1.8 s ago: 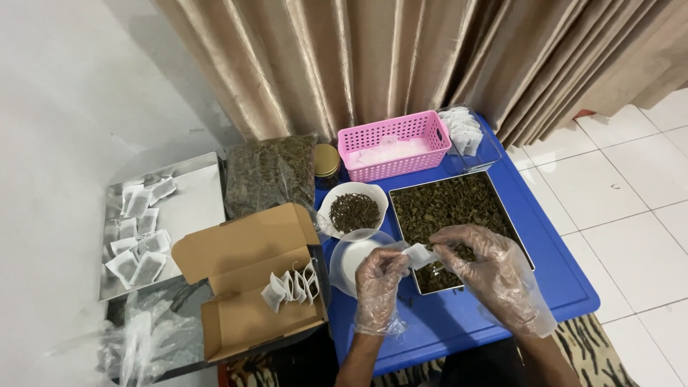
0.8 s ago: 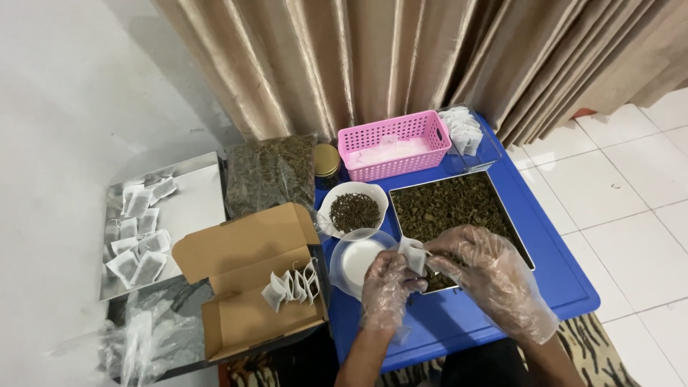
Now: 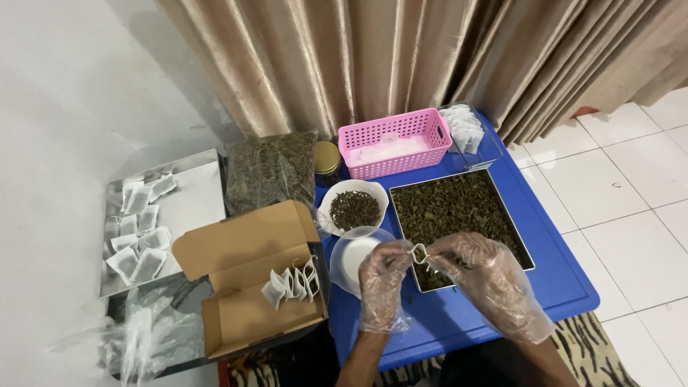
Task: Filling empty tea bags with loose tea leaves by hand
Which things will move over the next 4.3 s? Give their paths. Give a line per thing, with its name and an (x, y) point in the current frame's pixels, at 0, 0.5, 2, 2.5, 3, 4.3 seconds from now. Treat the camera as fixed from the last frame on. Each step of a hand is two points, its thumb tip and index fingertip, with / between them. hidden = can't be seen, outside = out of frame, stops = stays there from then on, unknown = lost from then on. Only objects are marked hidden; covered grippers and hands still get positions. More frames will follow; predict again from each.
left hand: (409, 258)/(406, 252) (411, 254)/(409, 250) (398, 261)/(393, 258) (396, 260)/(392, 257) (396, 261)/(391, 257) (406, 258)/(404, 255)
right hand: (442, 264)/(427, 260) (432, 256)/(432, 247) (432, 244)/(429, 240) (449, 223)/(448, 214) (454, 225)/(449, 207) (430, 263)/(422, 244)

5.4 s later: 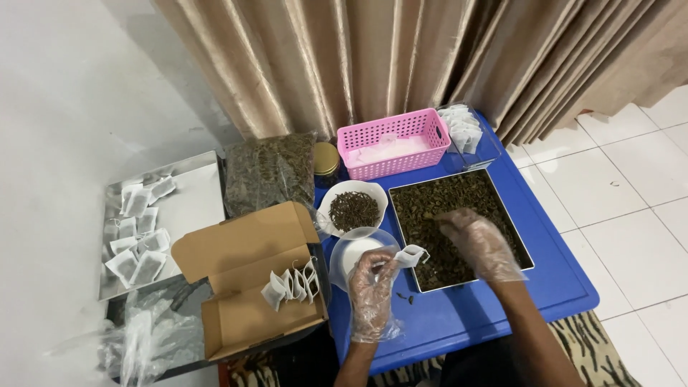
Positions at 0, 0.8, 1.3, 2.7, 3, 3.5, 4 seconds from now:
right hand: (442, 227)/(433, 218) (436, 230)/(431, 220) (449, 227)/(437, 219) (427, 250)/(432, 239) (431, 254)/(427, 241) (425, 259)/(424, 247) (438, 260)/(423, 250)

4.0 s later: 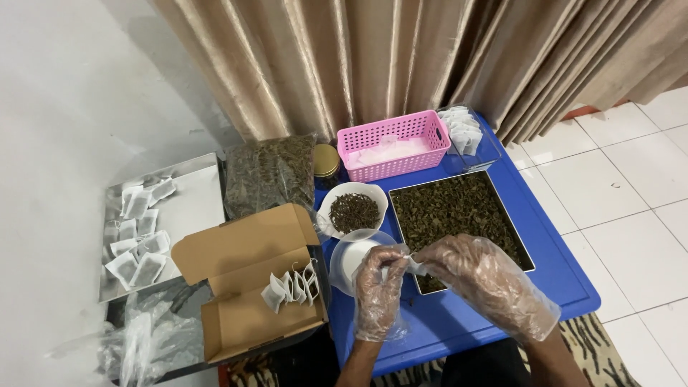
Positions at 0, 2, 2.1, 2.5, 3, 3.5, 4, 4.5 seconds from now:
white drawstring tea bag: (415, 264) (417, 259) (418, 259) (414, 253) (399, 246) (400, 246) stops
left hand: (406, 259)/(405, 256) (408, 260)/(406, 255) (409, 260)/(407, 254) (411, 263)/(406, 247) (398, 255)/(389, 246) (399, 255)/(391, 246) stops
right hand: (439, 262)/(424, 252) (442, 247)/(454, 239) (418, 273)/(420, 261) (439, 245)/(437, 234) (425, 247)/(414, 235) (437, 234)/(431, 225) (441, 227)/(441, 212) (454, 225)/(449, 209)

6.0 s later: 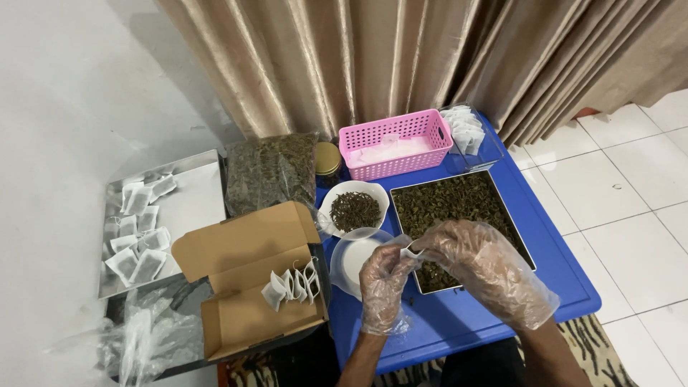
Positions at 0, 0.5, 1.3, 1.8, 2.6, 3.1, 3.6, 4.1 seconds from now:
left hand: (416, 259)/(409, 240) (412, 258)/(406, 248) (398, 251)/(393, 247) (399, 252)/(394, 250) (405, 255)/(400, 251) (407, 256)/(404, 254) (408, 257)/(406, 254) (403, 257)/(400, 251)
right hand: (435, 252)/(417, 239) (441, 256)/(425, 247) (443, 222)/(440, 220) (434, 230)/(433, 224) (446, 220)/(438, 213) (430, 249)/(428, 247) (421, 250)/(423, 249) (418, 260)/(416, 252)

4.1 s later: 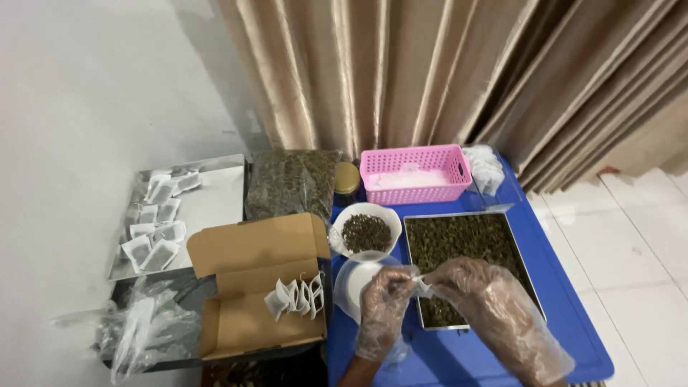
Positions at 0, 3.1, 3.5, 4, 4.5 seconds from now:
white drawstring tea bag: (423, 287) (453, 351) (412, 284) stops
left hand: (417, 283)/(415, 277) (432, 318)/(428, 298) (424, 293)/(425, 270) stops

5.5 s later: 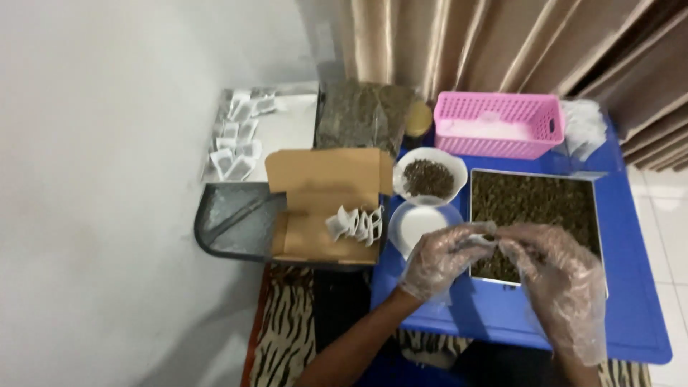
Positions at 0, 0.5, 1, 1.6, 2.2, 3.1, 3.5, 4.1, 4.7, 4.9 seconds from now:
left hand: (484, 253)/(490, 228) (484, 256)/(488, 235) (499, 253)/(505, 232) (487, 254)/(494, 239) (496, 259)/(500, 234) (485, 249)/(485, 243) (486, 249)/(486, 242) (482, 241)/(481, 236) (489, 241)/(487, 223) (492, 249)/(493, 220)
right hand: (505, 244)/(503, 237) (501, 249)/(503, 242) (519, 248)/(519, 238) (508, 246)/(513, 241) (536, 256)/(512, 250) (562, 243)/(548, 217) (516, 254)/(506, 244) (505, 254)/(506, 247) (499, 254)/(505, 240) (495, 252)/(503, 238)

